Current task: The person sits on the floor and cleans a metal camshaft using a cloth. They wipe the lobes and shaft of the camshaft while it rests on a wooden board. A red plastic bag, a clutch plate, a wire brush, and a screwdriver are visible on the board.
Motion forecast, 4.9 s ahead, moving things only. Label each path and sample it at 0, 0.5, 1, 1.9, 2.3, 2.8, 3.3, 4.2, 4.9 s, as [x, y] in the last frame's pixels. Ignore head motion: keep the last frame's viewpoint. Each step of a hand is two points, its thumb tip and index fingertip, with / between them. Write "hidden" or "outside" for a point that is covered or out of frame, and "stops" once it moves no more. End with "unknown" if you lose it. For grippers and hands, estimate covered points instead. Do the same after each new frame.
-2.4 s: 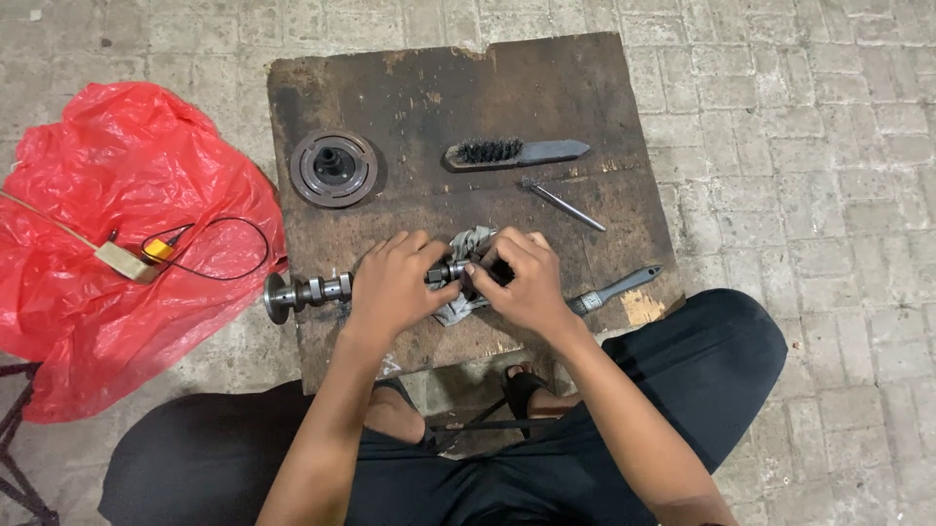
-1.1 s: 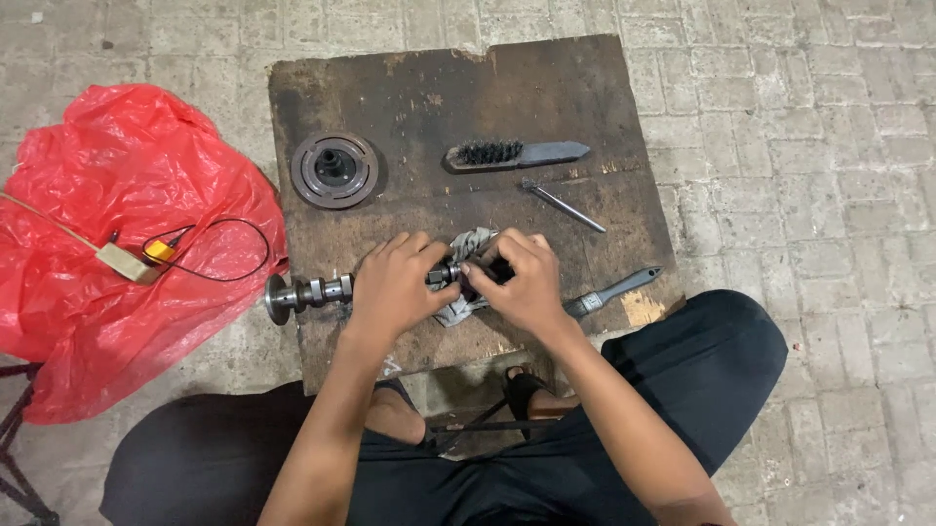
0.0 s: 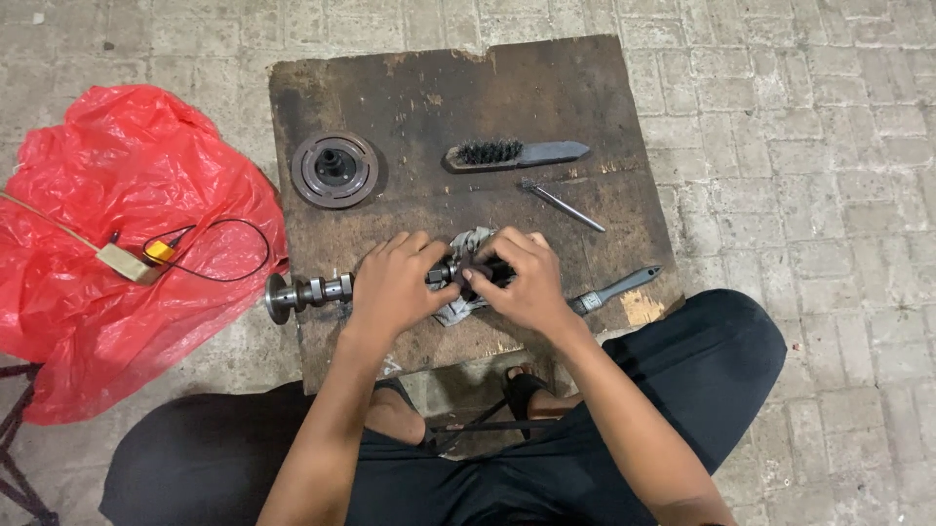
small dark piece of sandpaper: [477, 267] [477, 268] [478, 268] [478, 275] [474, 270] [461, 270] [470, 250] [512, 239] [480, 259]
right hand: [465, 270]/[480, 264] [465, 269]/[479, 261] [465, 266]/[480, 257] [471, 273]/[480, 262] [466, 276]/[471, 268] [454, 349]/[465, 265] [437, 342]/[464, 247] [514, 252]/[503, 238] [469, 289]/[468, 247]

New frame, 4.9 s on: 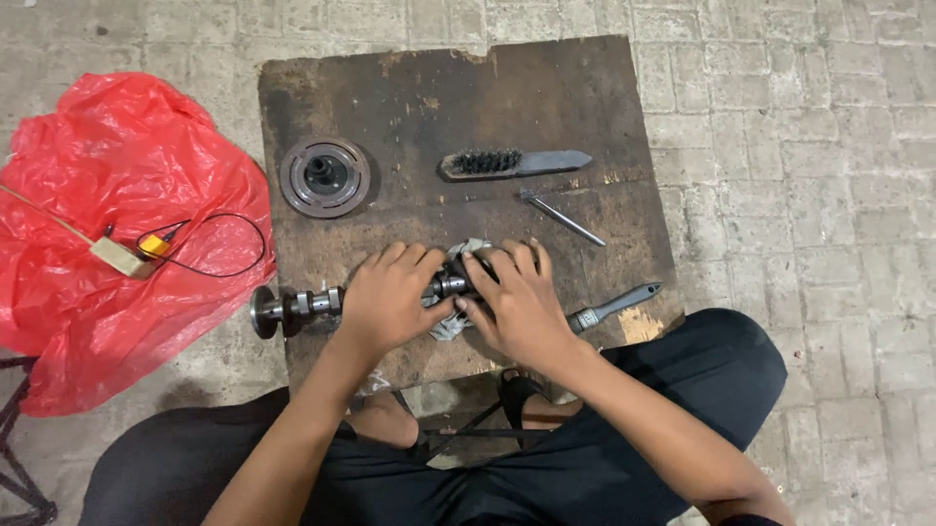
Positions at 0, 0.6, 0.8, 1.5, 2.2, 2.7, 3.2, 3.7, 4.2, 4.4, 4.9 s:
small dark piece of sandpaper: [477, 270] [474, 258] [475, 290] [488, 284] [501, 335] [501, 264] [490, 284] [485, 271] stops
left hand: [457, 302]/[436, 263] [453, 303]/[438, 263] [456, 301]/[437, 258] [459, 301]/[438, 262] [456, 298]/[437, 270] [457, 299]/[441, 272] [460, 306]/[449, 288] stops
right hand: [464, 301]/[465, 258] [447, 307]/[469, 253] [447, 329]/[467, 271] [476, 304]/[483, 300] [511, 353]/[492, 334] [503, 271]/[501, 262] [487, 293]/[487, 285] [480, 278]/[486, 275] [480, 277]/[487, 279] [480, 283]/[494, 281] [483, 286]/[493, 286]

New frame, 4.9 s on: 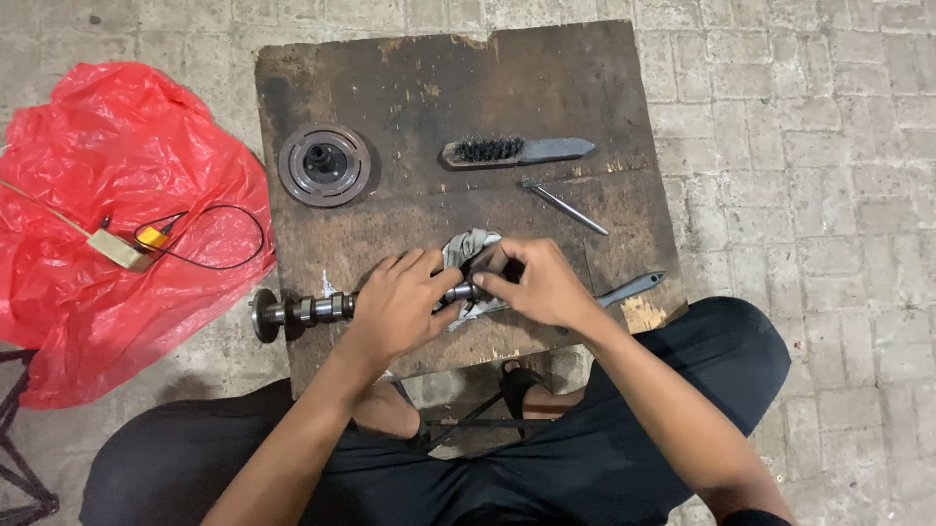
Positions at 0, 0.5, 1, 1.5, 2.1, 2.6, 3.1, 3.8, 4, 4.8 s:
small dark piece of sandpaper: [486, 267] [494, 285] [486, 269] [490, 265] [489, 275] [486, 262] [466, 288] [468, 286] [469, 274] [467, 282]
left hand: [458, 305]/[448, 287] [460, 305]/[452, 285] [456, 308]/[450, 282] [461, 304]/[449, 286] [459, 305]/[450, 285] [452, 311]/[458, 261] [451, 311]/[438, 266] stops
right hand: [484, 282]/[495, 282] [484, 310]/[496, 301] [485, 286]/[495, 288] [487, 279]/[497, 281] [482, 293]/[496, 289] [479, 260]/[487, 264] [460, 302]/[473, 296] [462, 304]/[478, 299] [462, 286]/[476, 292] [460, 299]/[479, 298]

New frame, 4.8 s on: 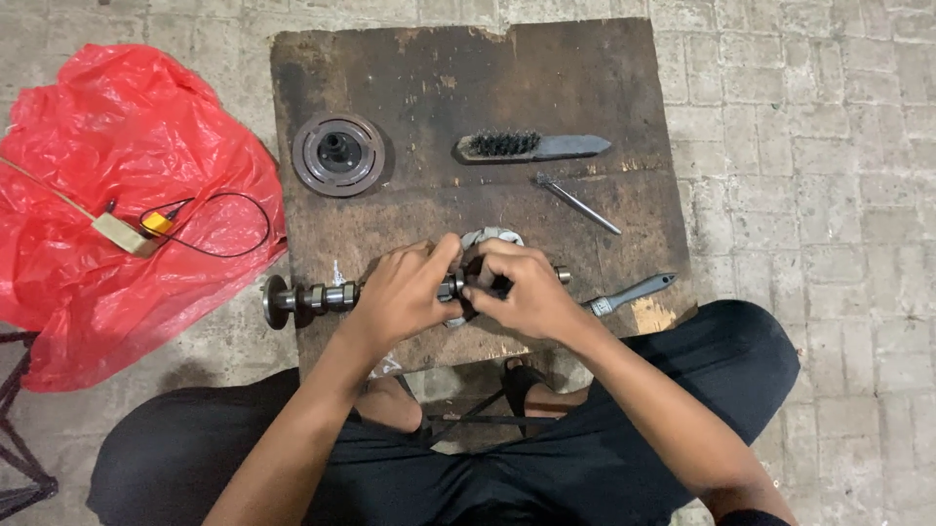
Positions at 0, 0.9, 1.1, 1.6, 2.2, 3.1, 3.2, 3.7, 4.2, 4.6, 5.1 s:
small dark piece of sandpaper: [475, 278] [473, 281] [470, 276] [475, 289] [466, 283] [471, 268] [470, 267] [467, 290] [523, 241] [503, 280] [499, 264]
left hand: [469, 309]/[446, 262] [464, 306]/[442, 265] [461, 305]/[445, 263] [450, 306]/[442, 267] [448, 301]/[443, 270] [444, 304]/[440, 270] [446, 303]/[441, 269] [446, 302]/[443, 267] [454, 307]/[457, 262] stops
right hand: [468, 294]/[487, 293] [473, 285]/[482, 280] [468, 280]/[481, 278] [467, 300]/[487, 294] [458, 293]/[485, 290] [467, 267]/[486, 277] [464, 271]/[487, 279] [463, 304]/[482, 294] [521, 243]/[535, 237] [496, 300]/[503, 285] [492, 269]/[506, 272]

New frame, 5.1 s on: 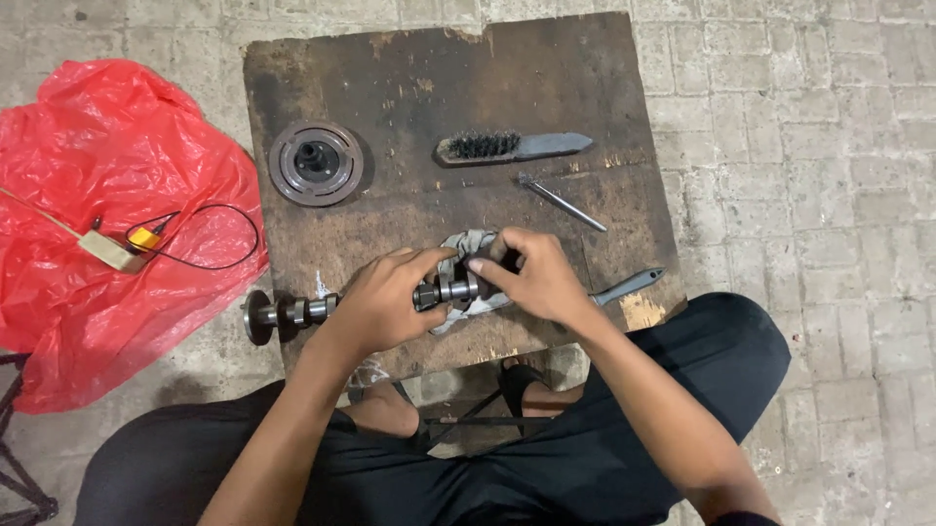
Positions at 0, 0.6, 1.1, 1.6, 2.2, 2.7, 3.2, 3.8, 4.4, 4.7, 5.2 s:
right hand: [480, 270]/[495, 272] [474, 280]/[489, 278] [476, 274]/[493, 279] [467, 285]/[473, 281] [476, 267]/[480, 278] [477, 266]/[481, 279] [469, 281]/[477, 281] [468, 300]/[475, 283] [470, 295]/[479, 278] [470, 295]/[479, 277] [477, 262]/[483, 273]

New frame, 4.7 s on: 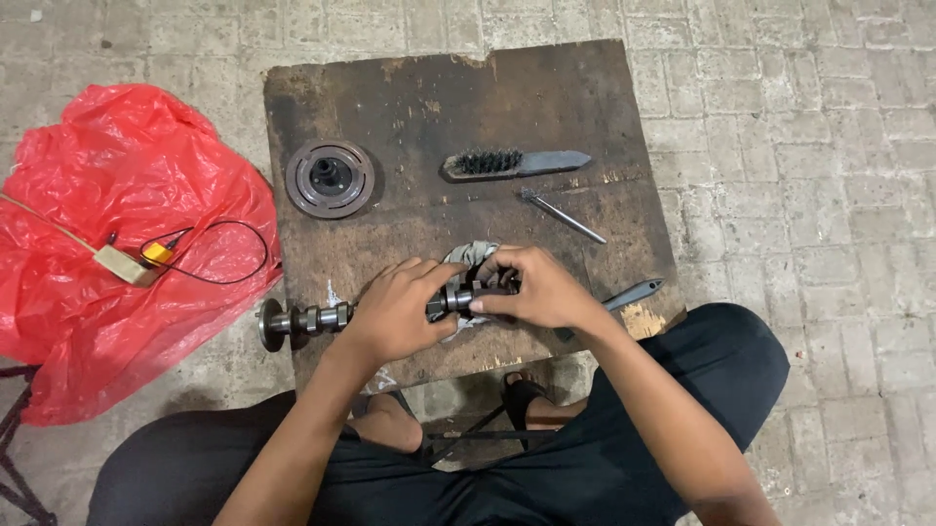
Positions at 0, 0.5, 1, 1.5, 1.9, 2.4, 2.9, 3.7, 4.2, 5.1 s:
right hand: [474, 305]/[482, 288] [480, 273]/[486, 285] [471, 306]/[476, 289] [477, 278]/[484, 287] [477, 280]/[488, 288] [469, 296]/[487, 289] [479, 274]/[490, 287] [475, 298]/[485, 287] [479, 312]/[482, 286] [476, 278]/[489, 284]

